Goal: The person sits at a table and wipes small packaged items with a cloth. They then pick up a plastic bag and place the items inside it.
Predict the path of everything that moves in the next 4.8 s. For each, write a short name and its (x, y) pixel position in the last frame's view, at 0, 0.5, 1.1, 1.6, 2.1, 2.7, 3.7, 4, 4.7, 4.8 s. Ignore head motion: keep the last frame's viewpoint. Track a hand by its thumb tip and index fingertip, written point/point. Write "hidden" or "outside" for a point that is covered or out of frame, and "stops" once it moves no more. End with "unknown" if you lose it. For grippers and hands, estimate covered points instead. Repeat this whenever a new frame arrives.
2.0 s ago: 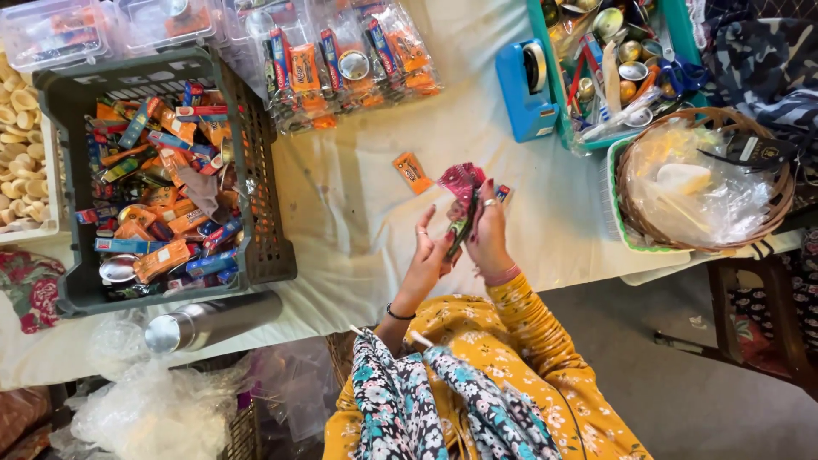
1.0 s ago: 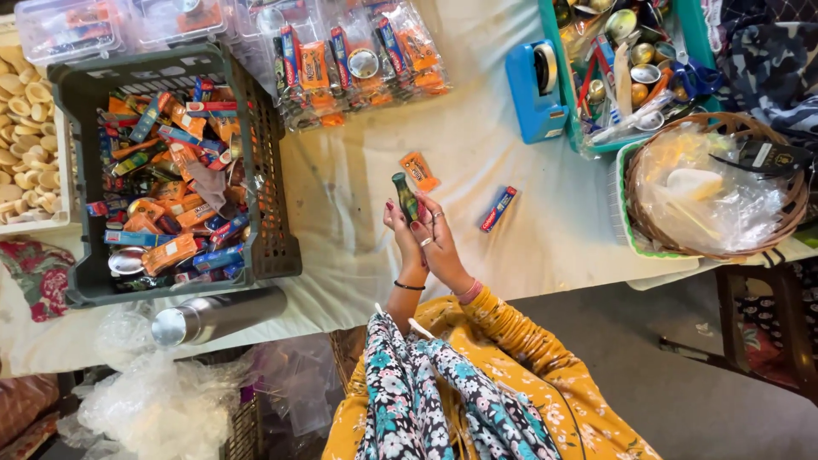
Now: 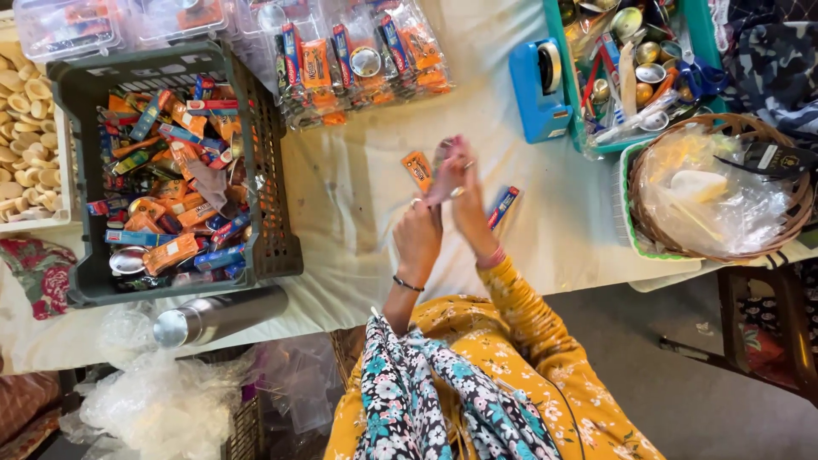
small dark green bottle: (435, 204) (446, 154) (453, 188) (442, 168) (419, 209) (461, 202) (457, 182) (447, 191) stops
pink patterned cloth: (447, 169) (433, 173) (470, 174) (426, 185) (431, 212) (466, 169) (468, 236) (477, 232) (411, 180) (412, 165)
left hand: (440, 202)/(425, 205) (433, 198)/(423, 197) (408, 197)/(435, 223) (433, 187)/(425, 206) (411, 209)/(415, 192) (445, 213)/(438, 177) (448, 188)/(444, 179) (441, 176)/(423, 150) (401, 194)/(419, 179) (398, 204)/(420, 182)
right hand: (457, 164)/(453, 153) (432, 180)/(430, 178) (484, 166)/(459, 171) (442, 186)/(418, 186) (430, 221)/(433, 221) (479, 165)/(461, 168) (477, 233)/(464, 226) (491, 237)/(489, 228) (415, 229)/(411, 202) (420, 206)/(416, 174)

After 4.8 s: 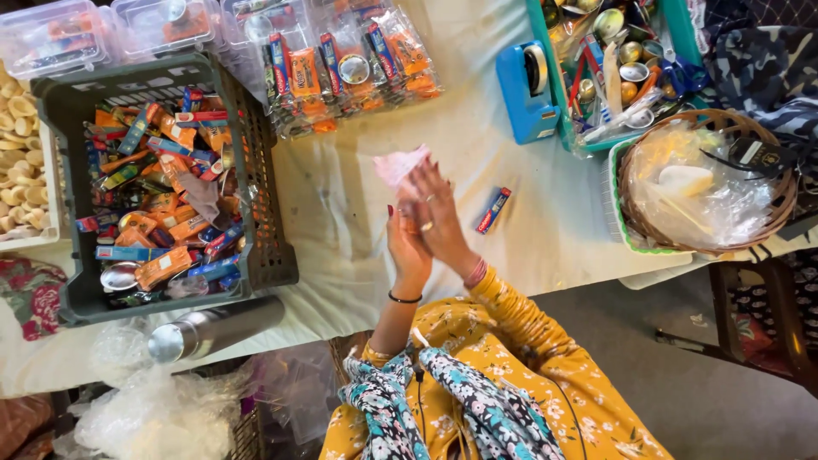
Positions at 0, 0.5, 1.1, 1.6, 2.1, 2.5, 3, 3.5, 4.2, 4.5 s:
pink patterned cloth: (403, 170) (400, 155) (402, 141) (385, 152) (364, 166) (370, 163) (418, 183) (384, 196) (434, 163) (439, 147)
small orange packet: hidden hidden hidden hidden (391, 166) (400, 172) (388, 191) (386, 181) (434, 149) (429, 175)
left hand: (391, 209)/(412, 186) (374, 200)/(397, 171) (374, 173)/(382, 143) (373, 183)/(390, 160) (352, 190)/(378, 164) (349, 191)/(377, 168) (346, 195)/(373, 164) (345, 202)/(375, 173) (398, 171)/(421, 146) (402, 165)/(426, 146)
right hand: (412, 210)/(407, 178) (405, 204)/(423, 159) (418, 195)/(413, 153) (399, 200)/(405, 157) (400, 213)/(380, 193) (405, 209)/(392, 201) (439, 184)/(443, 179) (388, 236)/(373, 215) (447, 193)/(432, 169) (442, 167)/(437, 138)

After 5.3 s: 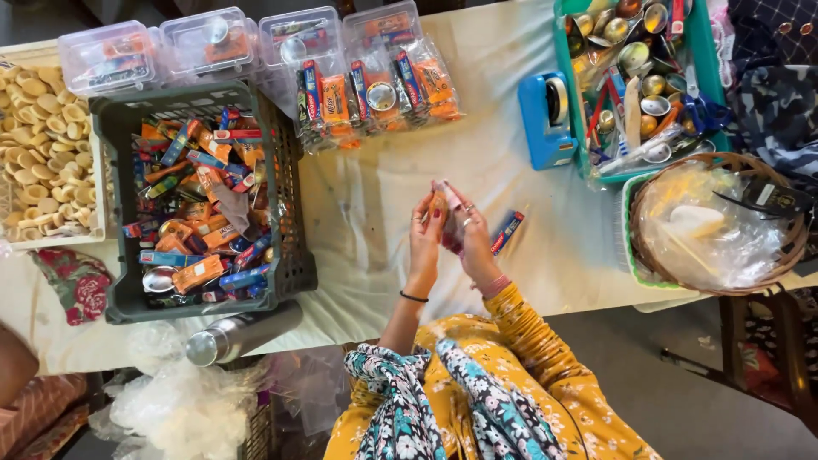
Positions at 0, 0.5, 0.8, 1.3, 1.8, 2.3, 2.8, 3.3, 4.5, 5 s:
pink patterned cloth: (450, 215) (415, 253) (442, 251) (485, 248) (572, 235) (575, 234) (553, 215) (555, 169) stops
small orange packet: (437, 207) (403, 207) (429, 215) (457, 232) (520, 236) (513, 235) (438, 204) (479, 157) stops
small white block: (695, 221) (695, 221) (695, 221) (695, 221) (695, 221) (695, 221) (695, 221) (695, 221) (649, 145) (669, 141)
left hand: (436, 211)/(431, 194) (411, 203)/(404, 183) (410, 208)/(433, 191) (429, 217)/(446, 195) (498, 234)/(497, 217) (486, 240)/(481, 230) (424, 207)/(417, 195) (627, 181)/(643, 156) (619, 175)/(614, 170) (646, 164)/(642, 143)
right hand: (457, 210)/(446, 182) (424, 259)/(418, 227) (458, 234)/(433, 229) (474, 236)/(466, 226) (535, 216)/(523, 219) (538, 224)/(528, 234) (519, 246)/(532, 235) (526, 267)/(529, 256) (634, 151)/(658, 137) (652, 148)/(669, 134)

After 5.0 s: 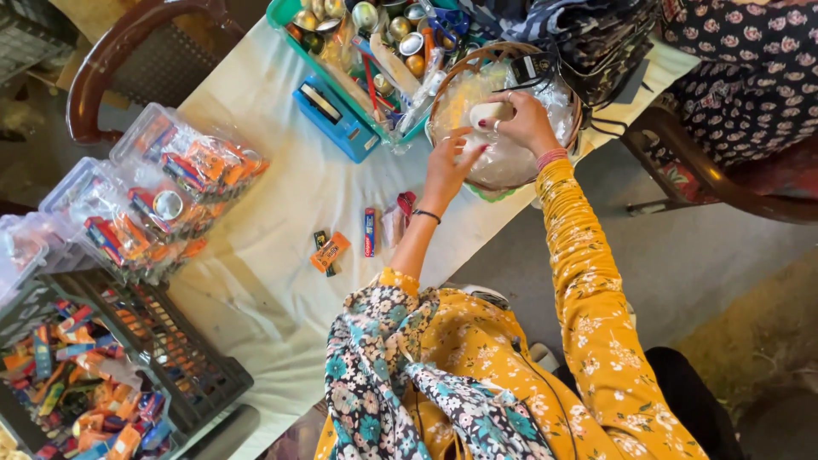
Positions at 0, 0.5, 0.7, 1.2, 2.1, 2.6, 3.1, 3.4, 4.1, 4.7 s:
small clear plastic bag: (470, 156) (474, 156) (470, 157) (413, 214) (363, 286) (366, 277) (354, 272) (352, 291) (335, 293) (355, 305)
small white block: (489, 115) (492, 117) (493, 119) (504, 122) (501, 140) stops
left hand: (485, 149)/(471, 130) (470, 156)/(470, 152) (457, 160)/(463, 155) (366, 220)/(382, 203) (337, 300)/(312, 284) (353, 292)/(360, 289) (345, 301)/(335, 294) (328, 302)/(327, 307) (316, 303)/(319, 281) (317, 311)/(327, 295)
right hand: (484, 124)/(490, 101) (489, 126)/(493, 103) (490, 126)/(491, 104) (498, 134)/(510, 99) (385, 255)/(379, 254) (380, 248)/(378, 250) (387, 238)/(377, 244) (375, 295)/(366, 286) (378, 317)/(369, 306) (376, 259)/(358, 254)

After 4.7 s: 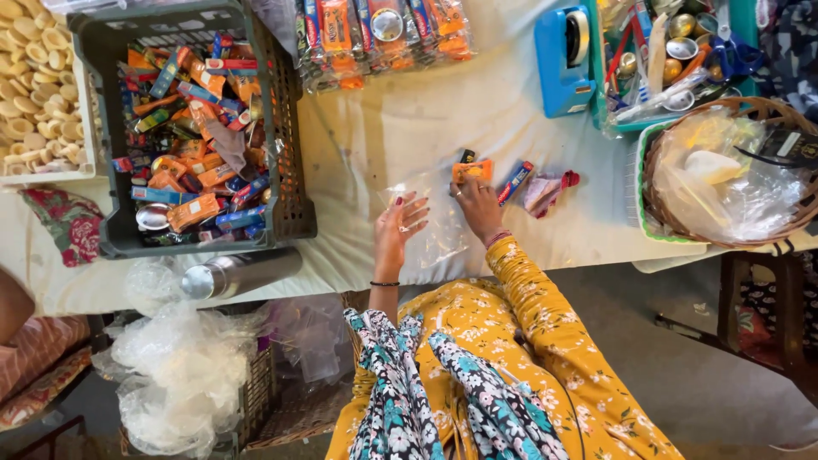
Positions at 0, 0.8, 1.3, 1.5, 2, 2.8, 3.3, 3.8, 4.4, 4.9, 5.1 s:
small dark green bottle: (465, 164) (475, 180) (474, 183) (466, 184) (452, 169) (463, 141) (455, 153) (454, 157) (428, 176) (452, 171) (444, 171)
small clear plastic bag: (432, 220) (427, 209) (432, 212) (431, 211) (424, 192) (420, 162) (428, 167) (427, 160) (433, 173) (449, 178) (447, 187)
left hand: (400, 200)/(413, 195) (426, 210)/(430, 205) (436, 219)/(441, 204) (435, 217)/(442, 205) (435, 196)/(439, 183) (426, 170)/(429, 148) (436, 181)/(440, 151) (437, 171)/(431, 139) (443, 174)/(405, 124) (423, 196)/(425, 187) (417, 191)/(414, 172)
right hand: (465, 198)/(454, 182) (480, 177)/(498, 165) (480, 173)/(497, 154) (477, 177)/(489, 157) (460, 158)/(470, 134) (477, 127)/(495, 99) (453, 136)/(465, 106) (454, 144)/(466, 115) (435, 169)/(440, 152) (475, 142)/(490, 133) (474, 142)/(485, 140)

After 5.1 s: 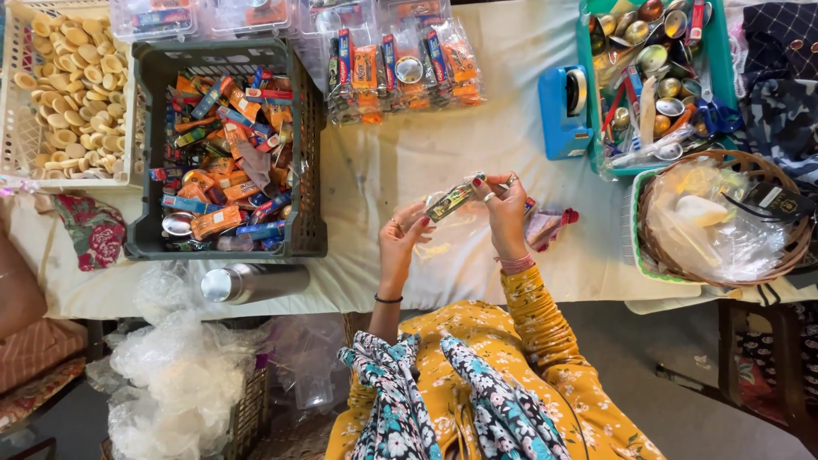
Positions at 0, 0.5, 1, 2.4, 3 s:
small dark green bottle: (454, 199) (437, 201) (429, 212) (452, 215) (438, 224)
small clear plastic bag: (452, 220) (439, 218) (439, 224) (457, 231) (460, 235)
left hand: (424, 221)/(422, 204) (420, 218)/(408, 196) (426, 228)/(429, 216) (418, 261)/(412, 246) (451, 236)/(457, 233)
right hand: (479, 180)/(489, 179) (469, 199)/(469, 192) (464, 210)/(465, 195) (482, 212)/(482, 203) (475, 215)/(465, 201)

